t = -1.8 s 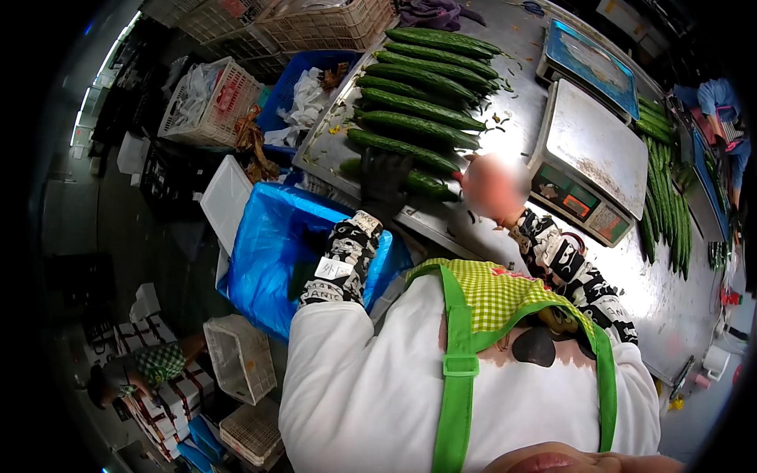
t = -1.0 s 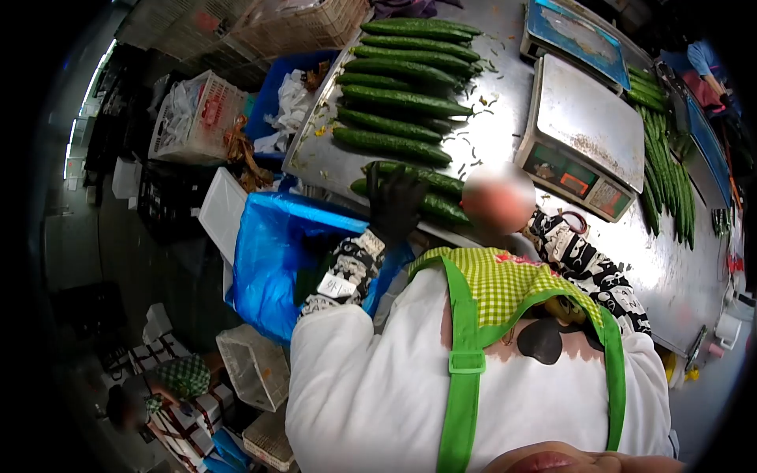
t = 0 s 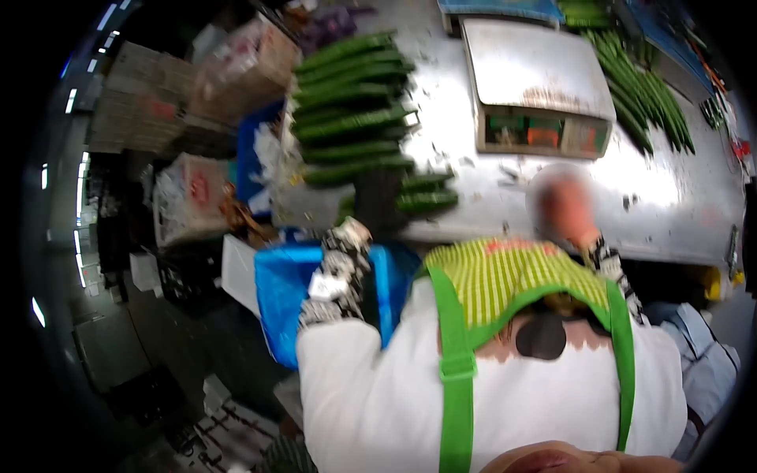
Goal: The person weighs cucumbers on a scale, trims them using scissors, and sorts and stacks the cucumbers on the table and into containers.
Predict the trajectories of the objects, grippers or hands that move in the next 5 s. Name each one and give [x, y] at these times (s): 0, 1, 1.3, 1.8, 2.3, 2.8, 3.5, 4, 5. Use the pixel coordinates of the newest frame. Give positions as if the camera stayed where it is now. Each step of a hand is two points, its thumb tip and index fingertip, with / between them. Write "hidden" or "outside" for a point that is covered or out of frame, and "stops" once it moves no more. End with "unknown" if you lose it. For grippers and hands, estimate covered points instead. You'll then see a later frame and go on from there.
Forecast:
pair of green cucumbers: [400, 195] [377, 146] [383, 140] [575, 126] [630, 186] [671, 145] [677, 119] [687, 113] [688, 120]
left hand: [410, 212]/[402, 172] [331, 155]/[342, 109] [340, 147]/[353, 104] [518, 158]/[518, 120] [610, 207]/[621, 174] [590, 172]/[590, 130] [516, 204]/[496, 190] [438, 173]/[405, 158] [372, 94]/[366, 80]
right hand: [550, 202]/[550, 192] [449, 158]/[452, 160] [469, 170]/[482, 176] [588, 220]/[596, 151] [624, 218]/[627, 166] [674, 190]/[685, 161] [690, 133]/[690, 126] [686, 132]/[684, 122] [557, 208]/[556, 180]

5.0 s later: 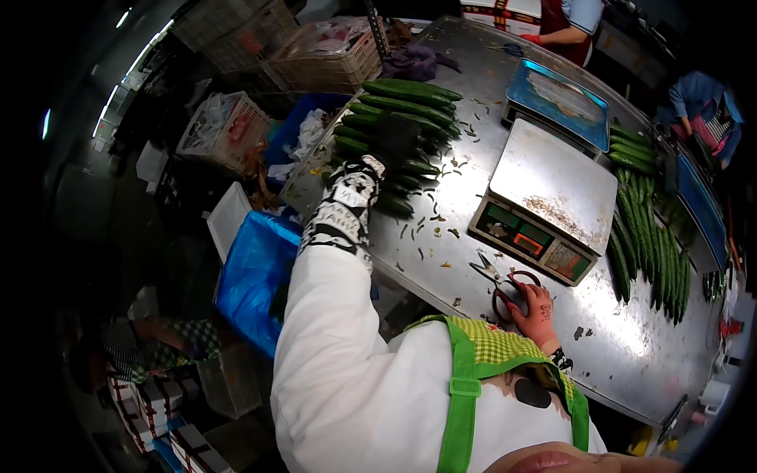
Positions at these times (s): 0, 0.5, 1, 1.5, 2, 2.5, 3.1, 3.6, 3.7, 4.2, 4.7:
pair of green cucumbers: [390, 140] [400, 180] [429, 222] [396, 215] [369, 228] [345, 238] [377, 206] [405, 202] [418, 209] [451, 210] [571, 204]
left hand: [411, 140]/[414, 127] [326, 169]/[331, 148] [370, 201]/[385, 183] [394, 196]/[398, 185] [380, 224]/[379, 209] [361, 235]/[347, 217] [388, 207]/[398, 187] [380, 181]/[403, 167] [396, 187]/[418, 175] [440, 190]/[457, 184] [584, 197]/[586, 180]
right hand: [510, 308]/[522, 285] [502, 271]/[512, 234] [504, 256]/[494, 236] [481, 288]/[490, 286] [451, 169]/[455, 141] [412, 136]/[422, 127] [415, 231]/[435, 240] [488, 261]/[502, 204] [491, 263]/[502, 210] [522, 280]/[519, 284] [579, 283]/[589, 267]

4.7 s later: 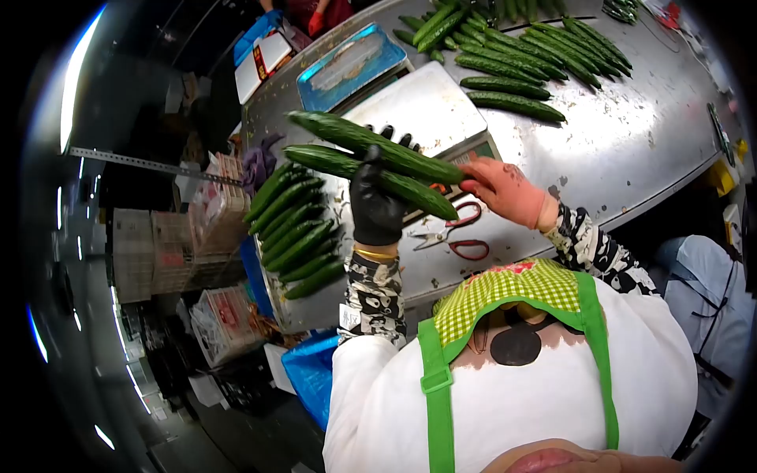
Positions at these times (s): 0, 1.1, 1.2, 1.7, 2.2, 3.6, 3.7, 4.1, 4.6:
pair of green cucumbers: [376, 162] [388, 133] [389, 132] [383, 138] [383, 138] [539, 86] [547, 73] [559, 51] [521, 59]
left hand: [366, 153]/[367, 130] [418, 139]/[387, 103] [416, 140]/[385, 102] [316, 207]/[302, 203] [378, 211]/[352, 200] [398, 250]/[373, 247] [397, 251]/[371, 248] [397, 249]/[374, 244] [445, 199]/[421, 187]
right hand: [469, 188]/[461, 167] [512, 211]/[513, 202] [514, 209]/[515, 199] [531, 195]/[524, 165] [434, 154]/[410, 117] [551, 118]/[547, 83] [566, 107]/[560, 70] [568, 54]/[560, 43] [537, 65]/[519, 43]

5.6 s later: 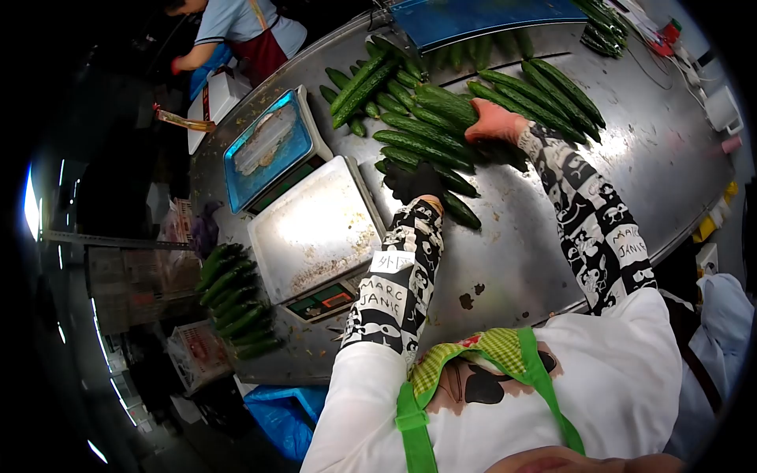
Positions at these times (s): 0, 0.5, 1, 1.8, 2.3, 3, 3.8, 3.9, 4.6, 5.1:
pair of green cucumbers: [467, 119] [464, 159] [496, 140] [410, 139] [432, 129] [435, 130] [436, 126] [440, 122] [418, 138] [418, 138]
pair of green cucumbers: [511, 109] [511, 109] [511, 109] [511, 109] [508, 111] [516, 130] [446, 174] [450, 164] [440, 174] [440, 174]
pair of green cucumbers: [432, 183] [406, 184] [412, 197] stops
bunch of green cucumbers: [434, 136] [434, 136] [445, 161] [453, 178] [473, 176] stops
left hand: [420, 160]/[394, 164] [399, 146]/[377, 141] [466, 151]/[435, 122] [493, 220]/[483, 176] [462, 181]/[425, 139] [426, 159]/[414, 119] [437, 164]/[423, 122] [441, 182]/[427, 124] [447, 188]/[435, 126] [446, 189]/[434, 126]
right hand: [467, 137]/[471, 112] [465, 178]/[475, 147] [491, 156]/[500, 146] [425, 154]/[401, 123] [491, 130]/[497, 93] [520, 155]/[533, 126] [468, 179]/[443, 146] [468, 178]/[447, 144] [541, 128]/[547, 113] [519, 123]/[531, 88]

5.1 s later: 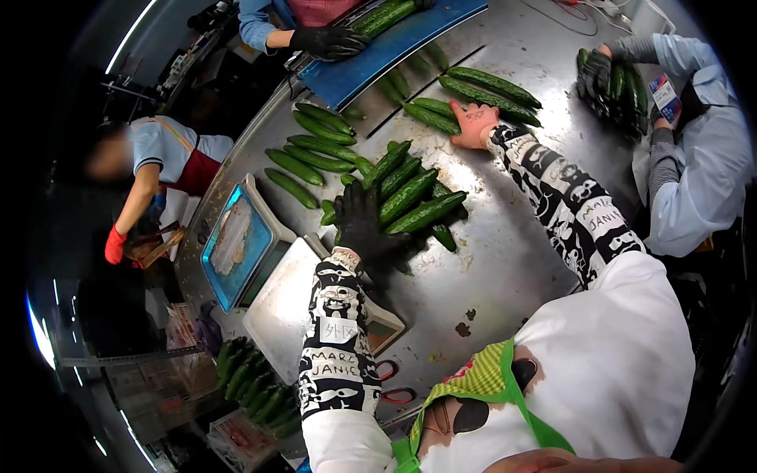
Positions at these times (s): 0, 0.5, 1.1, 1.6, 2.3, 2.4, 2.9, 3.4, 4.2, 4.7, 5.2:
pair of green cucumbers: [491, 92] [491, 92] [474, 125] [469, 120] [296, 168] [290, 170] [289, 162] [283, 194] stops
pair of green cucumbers: [290, 421] [290, 421] [290, 421] [290, 421] [290, 421] [290, 421] [290, 421] [290, 421] [290, 421] [288, 425] [301, 432]
pair of green cucumbers: [452, 121] [458, 167] stops
left hand: [405, 237]/[373, 182] [404, 237]/[372, 182] [405, 237]/[372, 183] [448, 278]/[415, 235] [460, 332]/[444, 310] [458, 332]/[443, 310] [458, 332]/[439, 315] [442, 355]/[436, 359] [310, 448]/[298, 450] [304, 432]/[283, 429] [310, 441]/[284, 433]
right hand: [454, 143]/[455, 102] [473, 127]/[484, 88] [490, 145]/[493, 111] [495, 143]/[489, 106] [323, 170]/[299, 143] [316, 167]/[291, 144] [324, 152]/[291, 131] [336, 203]/[305, 194] [351, 427]/[333, 418] [292, 426]/[294, 410] [310, 430]/[309, 417]

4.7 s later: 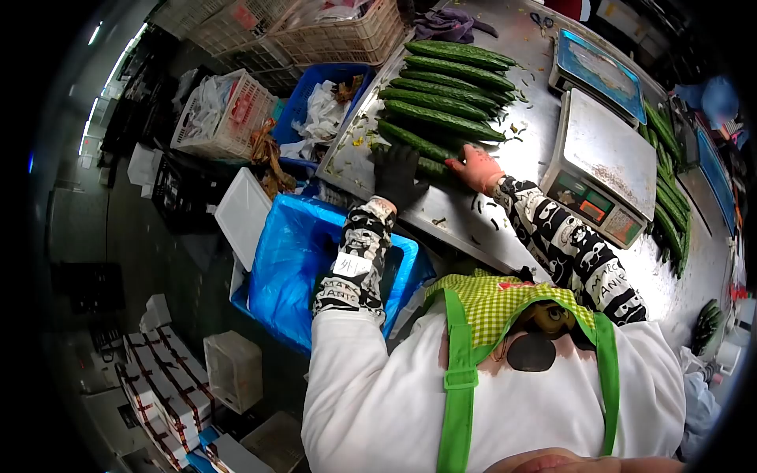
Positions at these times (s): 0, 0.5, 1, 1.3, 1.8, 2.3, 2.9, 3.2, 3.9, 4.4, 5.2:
pair of green cucumbers: [420, 156] [425, 179] [436, 183] [476, 171] [624, 158] [628, 162] [625, 160] [626, 159] [629, 155] [626, 146] [635, 147]
left hand: [424, 182]/[416, 151] [423, 196]/[429, 155] [431, 202]/[444, 166] [473, 188]/[487, 150] [617, 175]/[632, 151] [611, 169]/[626, 127] [521, 201]/[506, 169] [533, 210]/[516, 174] [602, 154]/[608, 136] [553, 125]/[551, 114] [440, 118]/[414, 95]
right hand: [447, 163]/[464, 159] [459, 191]/[465, 182] [549, 238]/[550, 222] [588, 270]/[592, 254] [608, 283]/[615, 270] [610, 281]/[617, 268] [661, 207]/[671, 199] [650, 170]/[657, 169] [617, 180]/[633, 145] [613, 168]/[627, 135] [548, 143]/[550, 125]

